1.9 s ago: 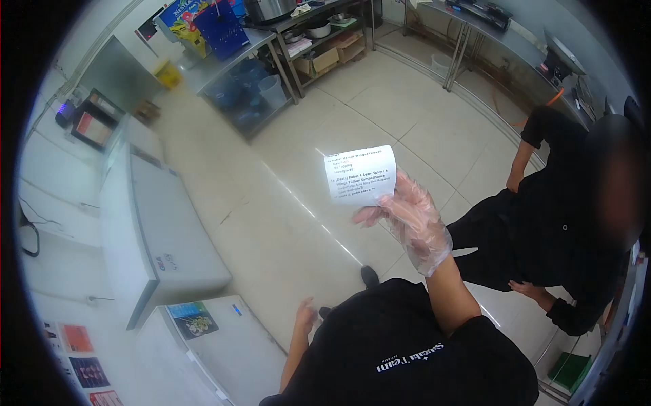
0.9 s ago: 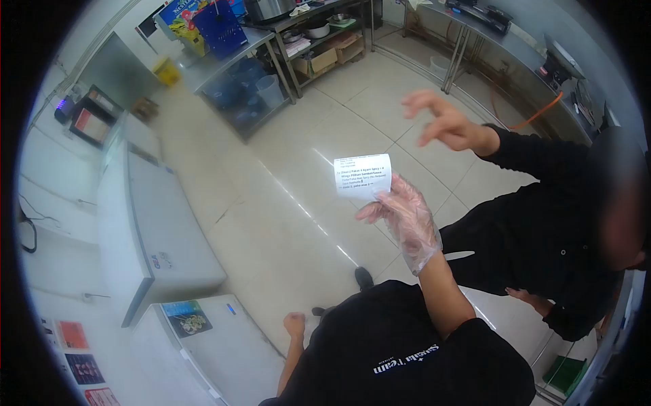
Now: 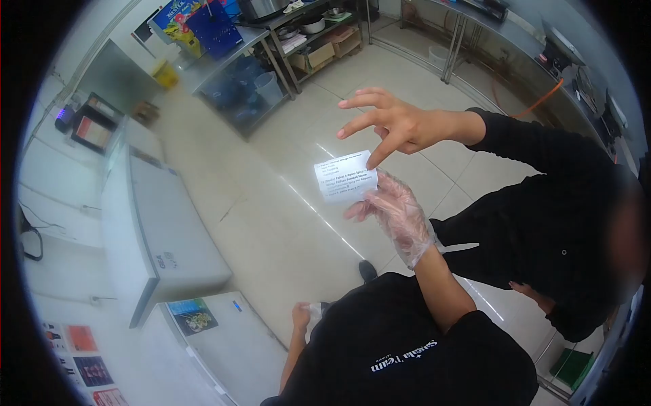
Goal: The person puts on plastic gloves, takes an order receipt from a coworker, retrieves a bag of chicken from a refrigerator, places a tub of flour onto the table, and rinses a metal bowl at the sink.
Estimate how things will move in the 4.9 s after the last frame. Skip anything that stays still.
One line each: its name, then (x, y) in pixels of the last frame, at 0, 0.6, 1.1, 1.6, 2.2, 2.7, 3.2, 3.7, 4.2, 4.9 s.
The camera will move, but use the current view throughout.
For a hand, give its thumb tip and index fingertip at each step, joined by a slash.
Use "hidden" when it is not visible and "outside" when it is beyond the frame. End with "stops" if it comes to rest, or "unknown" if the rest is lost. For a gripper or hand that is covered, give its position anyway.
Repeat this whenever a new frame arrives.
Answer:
white paper order receipt: (346, 177) (348, 175) (347, 171) (343, 170) (345, 170) (370, 165) (433, 159) (437, 166) (452, 167) hidden
clear plastic glove: (314, 317) (323, 322) (324, 325) (325, 327) hidden hidden hidden hidden (327, 288) (373, 401)
left hand: (305, 308)/(308, 302) (315, 319)/(318, 313) (324, 340)/(325, 335) (314, 322)/(312, 318) (319, 321)/(317, 317) (333, 325)/(332, 321) (318, 279)/(320, 276) (322, 315)/(323, 312) (324, 283)/(324, 278) (363, 404)/(359, 402)
right hand: (377, 135)/(372, 166) (366, 190)/(357, 174) (365, 182)/(352, 165) (364, 180)/(350, 162) (365, 181)/(354, 166) (388, 175)/(379, 163) (446, 171)/(438, 156) (448, 176)/(445, 162) (452, 174)/(449, 163) outside/(354, 405)

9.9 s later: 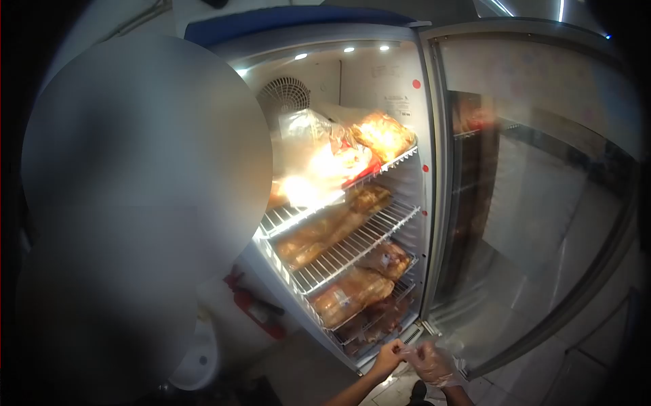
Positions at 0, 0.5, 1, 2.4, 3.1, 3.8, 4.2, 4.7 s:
clear plastic glove: (409, 356) (435, 340) (434, 312) hidden hidden hidden hidden hidden
clear and red bag of meat: (341, 162) (341, 162) (341, 162) (341, 162) (340, 198) (360, 178) stops
small orange-topped food bag: hidden hidden hidden hidden (329, 124) (323, 130) (322, 113) (317, 117)
left hand: (410, 348)/(404, 349) (429, 338)/(423, 334) (418, 310)/(419, 307) (347, 281)/(368, 274) (339, 175)/(326, 152) (349, 182)/(332, 154) (347, 180)/(333, 152) (345, 177)/(333, 150)
right hand: (415, 350)/(426, 348) (438, 338)/(443, 341) (441, 319)/(444, 319) (360, 326)/(366, 326) (342, 166)/(321, 149) (334, 126)/(322, 122) (331, 99)/(321, 95) (327, 115)/(326, 108)

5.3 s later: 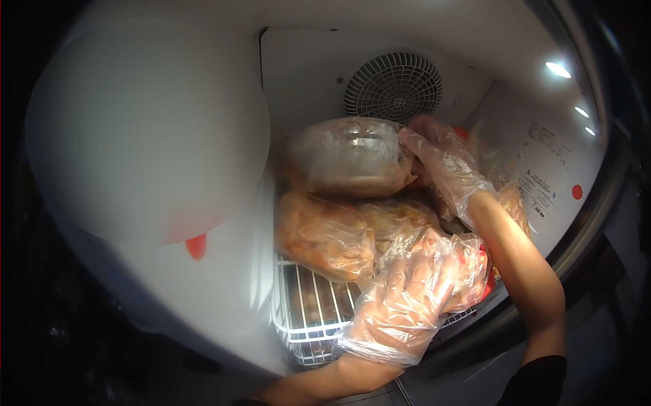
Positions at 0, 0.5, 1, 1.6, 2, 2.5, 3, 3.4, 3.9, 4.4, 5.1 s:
glass refrigerator door: (595, 317) (595, 317) (595, 317) (595, 317) (595, 317) (595, 317) (595, 317) (595, 317) (595, 317) (595, 317) (546, 299)
red-printed bag of chicken: (399, 216) (399, 216) (399, 216) (402, 209) (395, 183) (349, 166) (405, 171) (479, 283) (511, 402) hidden hidden
clear and red bag of meat: (463, 272) (461, 270) (480, 251) (457, 244) (457, 244) (457, 244) (457, 244) (457, 244) hidden hidden hidden
plastic-wrapped food container: (351, 157) (393, 160) (359, 165) (409, 151) (396, 162) hidden hidden hidden hidden hidden hidden
left hand: (435, 310)/(447, 259) (433, 309)/(442, 272) (471, 286)/(469, 269) (405, 215)/(399, 214) (411, 202)/(415, 186) (325, 199)/(325, 179) (433, 255)/(444, 218) (462, 398)/(487, 356) outside unknown
right hand: (405, 129)/(406, 135) (445, 112)/(444, 112) (380, 108)/(394, 95) (418, 103)/(416, 90) (424, 116)/(424, 105) (467, 176)/(463, 157) (533, 235)/(545, 180) (628, 262)/(611, 247) unknown

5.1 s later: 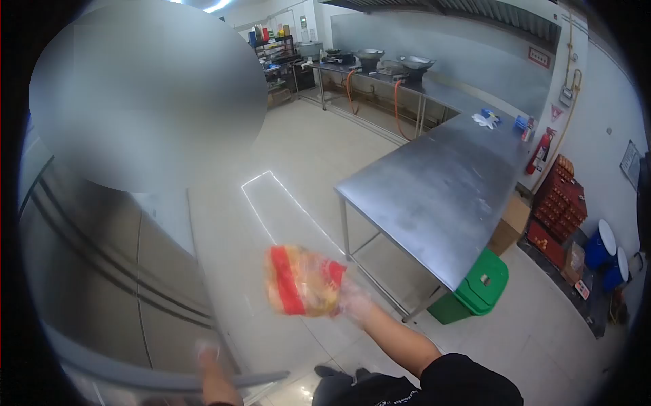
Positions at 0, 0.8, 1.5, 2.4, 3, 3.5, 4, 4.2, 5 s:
glass refrigerator door: (127, 294) hidden hidden hidden hidden hidden hidden hidden outside
red-printed bag of chicken: hidden hidden (305, 114) (388, 83) (428, 98) (426, 85) (439, 89) stops
metal tub of flour: hidden (433, 138) (433, 138) (433, 138) (433, 138) (437, 143) (440, 117) (451, 93) (466, 82)
left hand: (220, 335)/(214, 332) (248, 199)/(256, 202) (292, 112)/(300, 112) (379, 84)/(383, 85) (419, 90)/(420, 88) (419, 89)/(420, 88) (430, 85)/(430, 84) (435, 97)/(434, 99) (468, 89)/(467, 92)

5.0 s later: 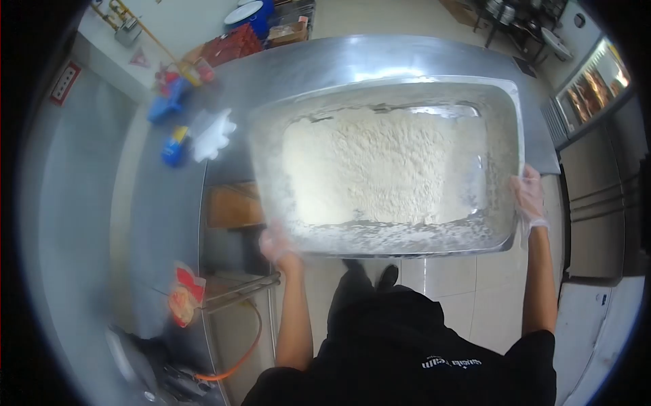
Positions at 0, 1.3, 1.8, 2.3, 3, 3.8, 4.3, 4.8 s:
red-printed bag of chicken: (185, 296) (146, 319) outside (587, 106) (548, 132) (544, 77) (554, 48) (558, 81)
metal tub of flour: (387, 167) (375, 116) (397, 107) (397, 107) hidden hidden hidden hidden
left hand: (272, 215)/(274, 221) (123, 320)/(110, 314) outside (592, 88)/(588, 80) (552, 133)/(549, 135) (547, 77)/(545, 77) (554, 44)/(552, 43) (546, 13)/(545, 13)
right hand: (508, 174)/(502, 165) (478, 91)/(479, 94) (560, 208)/(558, 208) (564, 271)/(564, 272) (597, 174)/(596, 176) (569, 102)/(567, 101) (554, 48)/(552, 46) (555, 76)/(554, 78)

